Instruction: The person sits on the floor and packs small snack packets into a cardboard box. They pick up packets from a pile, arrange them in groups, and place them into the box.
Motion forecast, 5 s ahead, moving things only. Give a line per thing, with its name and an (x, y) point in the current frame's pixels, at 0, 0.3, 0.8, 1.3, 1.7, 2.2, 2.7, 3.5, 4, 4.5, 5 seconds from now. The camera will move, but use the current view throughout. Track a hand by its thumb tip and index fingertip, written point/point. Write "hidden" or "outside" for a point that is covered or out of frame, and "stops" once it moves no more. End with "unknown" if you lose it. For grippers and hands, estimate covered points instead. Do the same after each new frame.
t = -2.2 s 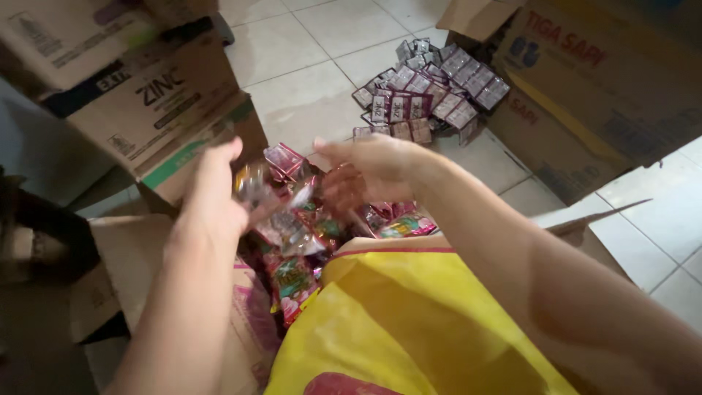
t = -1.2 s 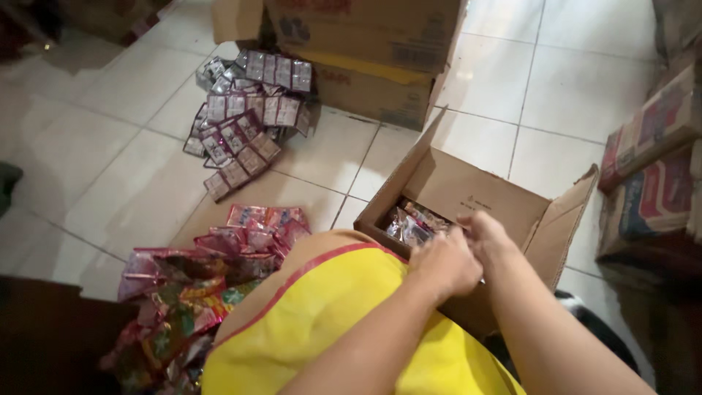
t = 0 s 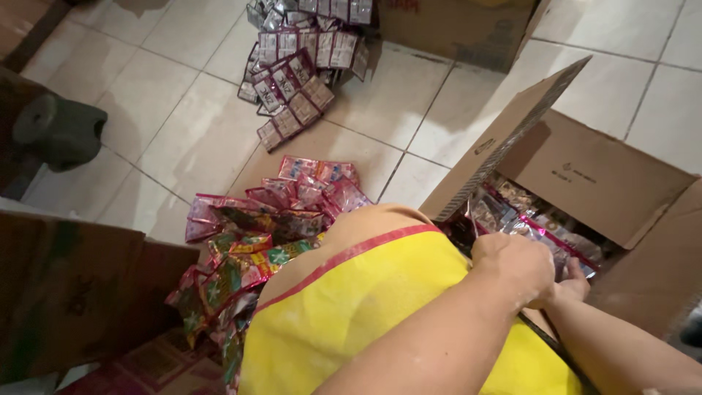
bunch of pink and green Rinso sachet strips: (532, 236) (536, 236) (546, 215) (556, 111) (236, 188) (325, 367) outside outside (309, 388) outside outside
left hand: (530, 295)/(530, 280) (534, 303)/(531, 289) (526, 275)/(516, 228) (582, 208)/(487, 113) (339, 202)/(338, 160) (179, 293)/(225, 266) outside (227, 388)/(196, 274) (257, 331)/(218, 274) (267, 383)/(260, 303) outside/(183, 355)
right hand: (581, 245)/(564, 242) (600, 247)/(580, 242) (603, 200)/(607, 215) (586, 58)/(621, 76) (237, 262)/(298, 194) (295, 206)/(334, 185) unknown

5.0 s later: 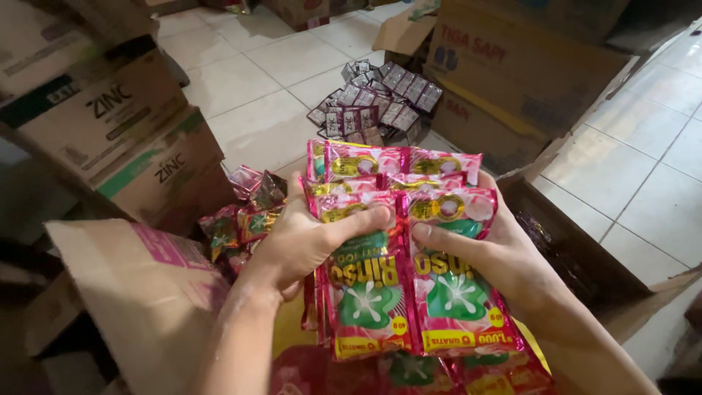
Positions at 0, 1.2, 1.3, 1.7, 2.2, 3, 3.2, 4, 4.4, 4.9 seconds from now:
bunch of pink and green Rinso sachet strips: (406, 263) (414, 327) (414, 329) (427, 360) (419, 365) (422, 365) (422, 368) (411, 321) (399, 303) (395, 280)
left hand: (382, 214)/(342, 170) (403, 307)/(376, 256) (397, 308)/(372, 268) (402, 332)/(401, 308) (390, 322)/(378, 281) (396, 307)/(381, 290) (410, 310)/(394, 277) (380, 228)/(377, 241) (400, 207)/(390, 203) (387, 144)/(398, 140)
right hand: (419, 230)/(441, 166) (409, 294)/(404, 247) (405, 299)/(404, 236) (411, 316)/(409, 304) (416, 318)/(417, 284) (412, 304)/(424, 282) (409, 307)/(416, 289) (387, 241)/(401, 239) (401, 211)/(413, 209) (399, 148)/(398, 137)

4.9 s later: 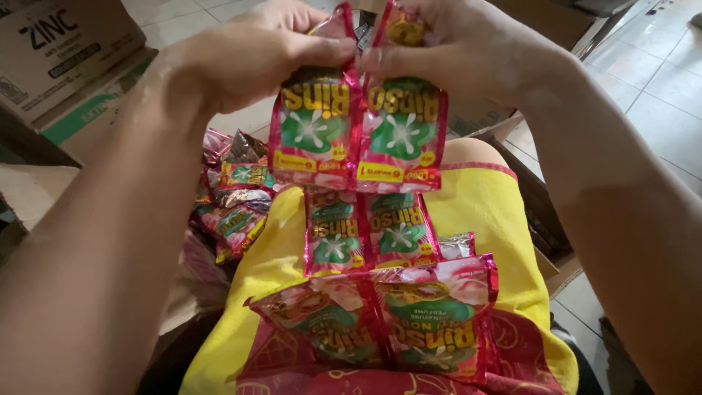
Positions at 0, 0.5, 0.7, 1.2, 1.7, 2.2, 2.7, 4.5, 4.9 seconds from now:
bunch of pink and green Rinso sachet strips: (367, 214) (374, 218) (373, 215) (366, 217) (368, 232) (360, 229) (361, 225) (370, 244) (368, 256)
left hand: (356, 62)/(369, 65) (360, 128)/(359, 102) (360, 109)/(374, 91) (338, 80)/(346, 75) (352, 152)/(373, 79) (357, 115)/(369, 93) (352, 127)/(361, 117) (368, 171)/(362, 164) (358, 164)/(356, 150)
right hand: (370, 70)/(369, 62) (392, 139)/(400, 73) (375, 124)/(365, 57) (387, 75)/(395, 58) unknown

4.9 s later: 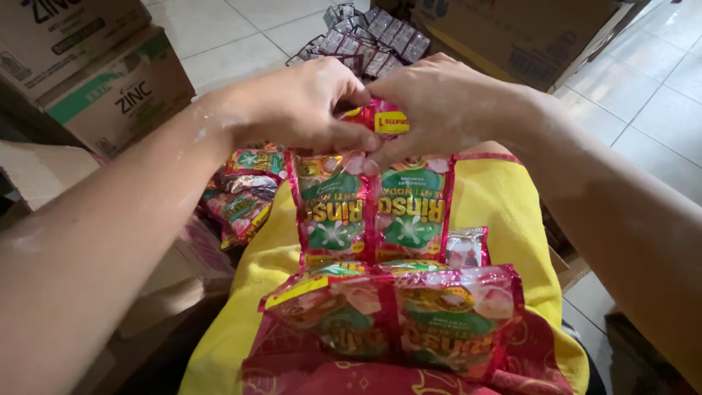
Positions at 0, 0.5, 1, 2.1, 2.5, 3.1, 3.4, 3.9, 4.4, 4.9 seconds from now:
bunch of pink and green Rinso sachet strips: (378, 241) (380, 248) (385, 240) (370, 256) (372, 249) (373, 230) (370, 235) (372, 239) (384, 244) (379, 223)
left hand: (373, 148)/(370, 134) (366, 142)/(373, 158) (372, 160)/(377, 124) (371, 129)/(387, 137) (377, 137)/(384, 137) (377, 114)/(378, 94) (363, 103)/(380, 100) (375, 98)/(381, 109) (364, 156)/(367, 153) (355, 130)/(388, 99)
right hand: (375, 176)/(379, 121) (378, 158)/(386, 145) (387, 108)/(395, 95) (384, 143)/(420, 136) (387, 151)/(396, 134) (395, 120)/(388, 118) (380, 118)/(433, 114) (377, 150)/(386, 126) (384, 169)/(379, 144) (385, 120)/(392, 104)

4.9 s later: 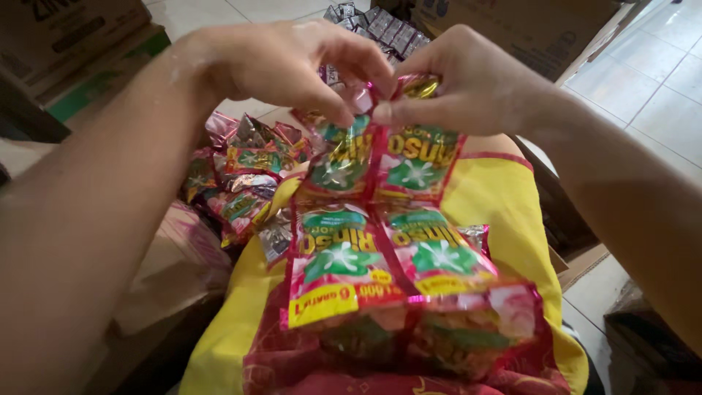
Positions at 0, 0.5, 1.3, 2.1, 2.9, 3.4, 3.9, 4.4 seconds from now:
bunch of pink and green Rinso sachet strips: (378, 225) (375, 236) (378, 251) (376, 243) (395, 224) (391, 229) (388, 230) (393, 234)
left hand: (355, 131)/(388, 101) (384, 141)/(372, 142) (367, 129)/(373, 146) (339, 147)/(336, 133) (394, 194)/(412, 136) (375, 149)/(382, 120) (361, 150)/(357, 134) (337, 146)/(341, 134)
right hand: (385, 121)/(392, 105) (369, 98)/(372, 21) (378, 151)/(374, 136) (383, 155)/(392, 132) (393, 61)/(408, 51) (373, 146)/(343, 30) (372, 169)/(403, 137) (413, 145)/(390, 148)

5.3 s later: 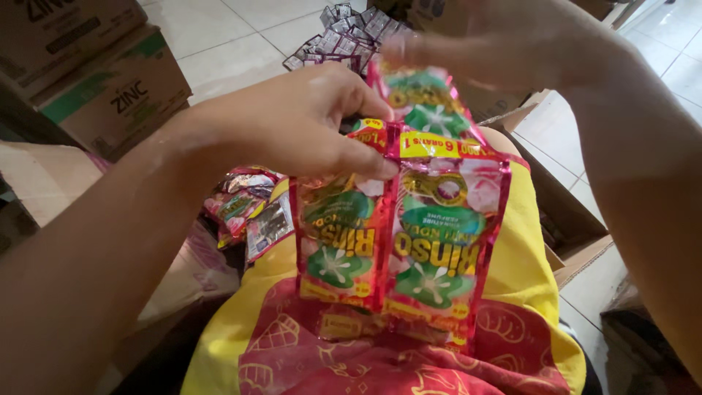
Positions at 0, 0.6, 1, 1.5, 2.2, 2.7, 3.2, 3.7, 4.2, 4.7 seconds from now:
bunch of pink and green Rinso sachet strips: (393, 214) (388, 220) (388, 223) (390, 223) (391, 223) (387, 222) (392, 193) (393, 207) (394, 215) (391, 219)
left hand: (381, 176)/(388, 136) (387, 163)/(394, 149) (383, 149)/(396, 155) (382, 118)/(393, 141) (385, 109)/(399, 138) (380, 106)/(399, 127) (393, 88)/(386, 91) (392, 116)/(381, 116) (391, 91)/(396, 101) (395, 123)/(387, 132)
right hand: (392, 69)/(388, 21) (389, 165)/(400, 150) (403, 150)/(405, 154) (393, 135)/(427, 147) (395, 132)/(405, 141) (377, 120)/(413, 141) (417, 75)/(417, 77) (413, 130)/(413, 103) (406, 118)/(411, 107) (403, 172)/(399, 147)

